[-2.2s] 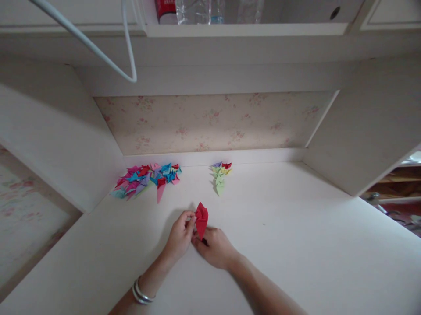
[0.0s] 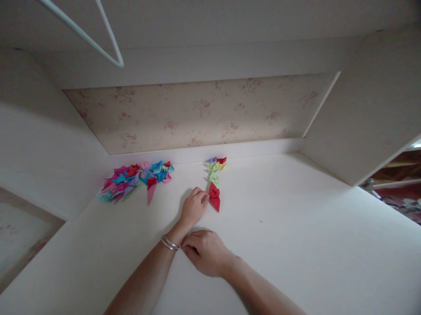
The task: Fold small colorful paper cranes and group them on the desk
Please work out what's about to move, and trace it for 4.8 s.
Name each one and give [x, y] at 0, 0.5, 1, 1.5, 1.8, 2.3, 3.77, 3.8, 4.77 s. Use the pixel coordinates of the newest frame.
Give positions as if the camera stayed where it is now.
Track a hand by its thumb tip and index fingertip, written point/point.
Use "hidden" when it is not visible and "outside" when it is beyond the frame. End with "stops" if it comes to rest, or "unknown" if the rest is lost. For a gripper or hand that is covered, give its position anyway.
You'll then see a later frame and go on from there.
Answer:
small pink paper crane: [167, 179] [167, 179] [167, 179] [167, 179] [167, 179] [167, 179] [167, 179] [167, 179] [185, 218]
left hand: [207, 196]/[210, 197] [206, 195]/[208, 197] [202, 195]/[205, 197] [175, 208]/[166, 220] [171, 221]/[158, 233] [164, 221]/[152, 234] [173, 223]/[165, 232] [172, 224]/[165, 232] unknown
right hand: [188, 248]/[186, 254] [187, 248]/[185, 255] [188, 247]/[185, 255] [189, 245]/[183, 251] [186, 244]/[181, 250] [178, 240]/[173, 243] [174, 210]/[174, 208] [173, 212]/[173, 208] [177, 224]/[182, 217]

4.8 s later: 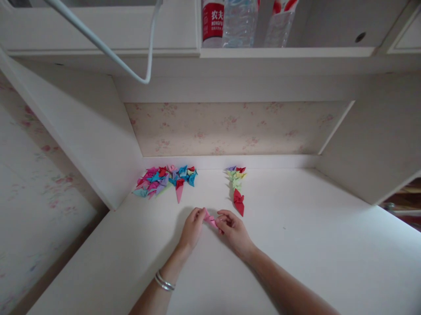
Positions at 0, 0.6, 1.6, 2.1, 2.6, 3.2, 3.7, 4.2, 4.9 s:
right hand: [216, 218]/[217, 214] [224, 210]/[223, 209] stops

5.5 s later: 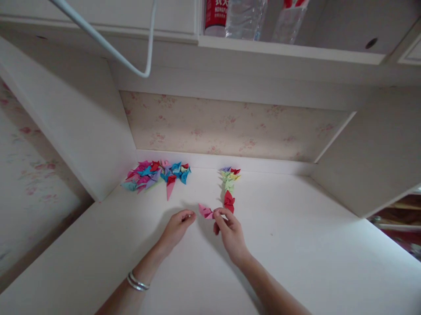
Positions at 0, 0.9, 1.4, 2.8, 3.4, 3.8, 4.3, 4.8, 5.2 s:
small pink paper crane: [206, 212] [238, 181] stops
right hand: [217, 212]/[214, 215] [245, 182]/[241, 183] [243, 180]/[242, 181] [245, 178]/[244, 178] [225, 171]/[224, 173] [221, 170]/[220, 172] [230, 179]/[224, 178] [227, 176]/[226, 178] [227, 174]/[227, 174]

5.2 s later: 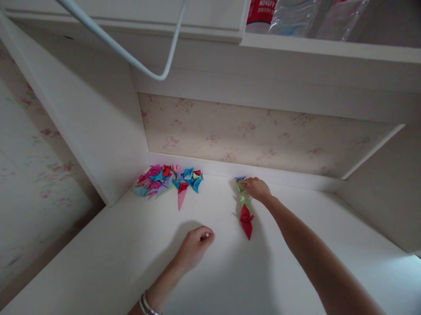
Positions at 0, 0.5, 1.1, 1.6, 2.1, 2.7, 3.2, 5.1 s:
large red paper crane: [246, 220] [246, 220] [246, 220] [247, 220] [247, 217] [247, 215] stops
left hand: [214, 235]/[215, 240] [214, 235]/[215, 239] [216, 236]/[214, 240] [216, 237]/[215, 241] [216, 237]/[215, 241] [215, 238]/[215, 240] [215, 236]/[214, 239] [193, 197]/[191, 194]
right hand: [244, 186]/[243, 185] [278, 213]/[272, 214] [264, 240]/[259, 242] [258, 240]/[250, 227] [255, 237]/[249, 224] [254, 231]/[250, 220] [254, 227]/[249, 218] [275, 247]/[265, 248]

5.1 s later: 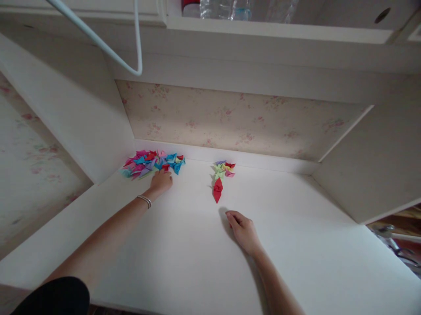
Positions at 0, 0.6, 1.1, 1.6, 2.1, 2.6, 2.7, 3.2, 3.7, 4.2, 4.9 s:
small red paper crane: [166, 167] [165, 168] [165, 168] [196, 165] [230, 162] [241, 166] stops
left hand: [171, 177]/[171, 176] [165, 177]/[166, 173] [165, 177]/[167, 173] [169, 168]/[172, 168] [221, 162]/[224, 161] [237, 162]/[237, 163] [237, 161]/[237, 162] [235, 159]/[235, 160] [205, 188]/[202, 196] [185, 203]/[174, 211] [182, 207]/[174, 212]
right hand: [229, 213]/[225, 216] [229, 213]/[224, 216] [229, 213]/[225, 216] [229, 213]/[225, 216] [229, 212]/[225, 215] [231, 210]/[225, 213] [231, 209]/[226, 213] [232, 208]/[226, 212] [230, 210]/[225, 213] [218, 211]/[215, 214] [169, 178]/[171, 174]

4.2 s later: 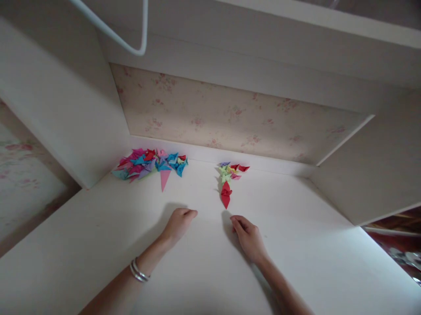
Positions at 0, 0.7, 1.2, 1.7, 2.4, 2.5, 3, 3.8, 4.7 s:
blue paper crane: [180, 169] [181, 168] [187, 184] [202, 208] [204, 210] [204, 209] [203, 205] [231, 189] [245, 173]
left hand: [197, 212]/[186, 221] [193, 216]/[185, 222] [198, 213]/[188, 221] [197, 205]/[193, 210] [200, 211]/[197, 216] [200, 210]/[197, 214] [198, 207]/[196, 211] [201, 211]/[201, 214] [200, 209]/[201, 214]
right hand: [232, 219]/[228, 222] [174, 181]/[174, 176] [188, 191]/[187, 188] [209, 212]/[207, 212] [213, 209]/[214, 204] [213, 209]/[214, 204] [216, 205]/[213, 208] [243, 194]/[239, 197] [250, 173]/[247, 175]

